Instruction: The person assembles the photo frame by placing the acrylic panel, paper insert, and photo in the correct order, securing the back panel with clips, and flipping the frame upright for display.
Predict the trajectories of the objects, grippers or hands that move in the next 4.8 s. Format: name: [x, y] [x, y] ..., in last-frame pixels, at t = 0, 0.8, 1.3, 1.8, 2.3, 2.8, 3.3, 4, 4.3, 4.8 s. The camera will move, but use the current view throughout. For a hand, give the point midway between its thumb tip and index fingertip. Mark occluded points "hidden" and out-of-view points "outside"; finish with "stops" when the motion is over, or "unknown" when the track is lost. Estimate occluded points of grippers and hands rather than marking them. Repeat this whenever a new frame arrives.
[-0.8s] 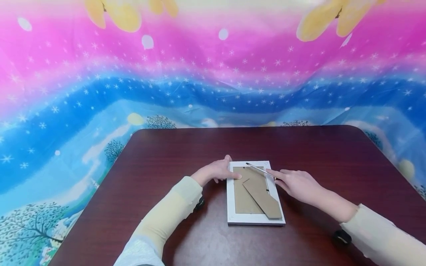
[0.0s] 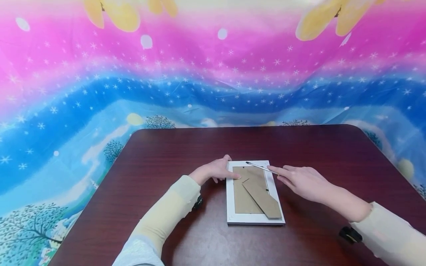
black and yellow screwdriver: [283, 177] [268, 182] [267, 180] [266, 180] [270, 184] [275, 187] [294, 199] [296, 207] stops
right hand: [276, 175] [263, 186] [262, 185] [262, 186] [265, 189] [269, 189] [287, 202] [288, 213] stops

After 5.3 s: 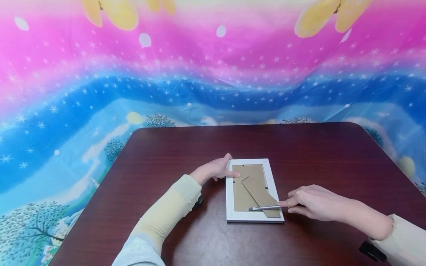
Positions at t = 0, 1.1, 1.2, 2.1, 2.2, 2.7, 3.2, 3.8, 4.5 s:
black and yellow screwdriver: [293, 205] [302, 182] [304, 179] [318, 172] [319, 172] stops
right hand: [287, 210] [294, 184] [295, 181] [312, 173] [314, 173] [320, 174] [320, 174] [320, 175] [301, 166]

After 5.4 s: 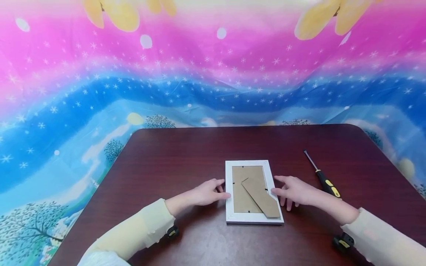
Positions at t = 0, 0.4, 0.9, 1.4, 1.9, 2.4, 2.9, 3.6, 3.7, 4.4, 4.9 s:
rectangular photo frame: [252, 191] [252, 190] [252, 189] [252, 187] [252, 185] [253, 184] [252, 179] [243, 172] [242, 170] stops
left hand: [230, 188] [231, 188] [232, 187] [230, 185] [232, 188] [238, 189] [238, 184] [241, 175] [243, 175] [249, 177] [246, 171]
right hand: [275, 185] [272, 186] [271, 186] [271, 184] [271, 183] [272, 183] [269, 179] [258, 145] [255, 139] [247, 138] [255, 137]

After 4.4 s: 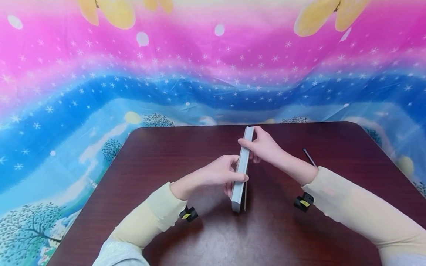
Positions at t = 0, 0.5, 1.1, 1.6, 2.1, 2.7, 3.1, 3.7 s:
left hand: [248, 176] [245, 170] [229, 160] [229, 164] [224, 161] [226, 162] [228, 165] [229, 166]
right hand: [246, 137] [254, 135] [269, 134] [269, 137] [265, 147] [265, 159] [267, 163] [268, 165]

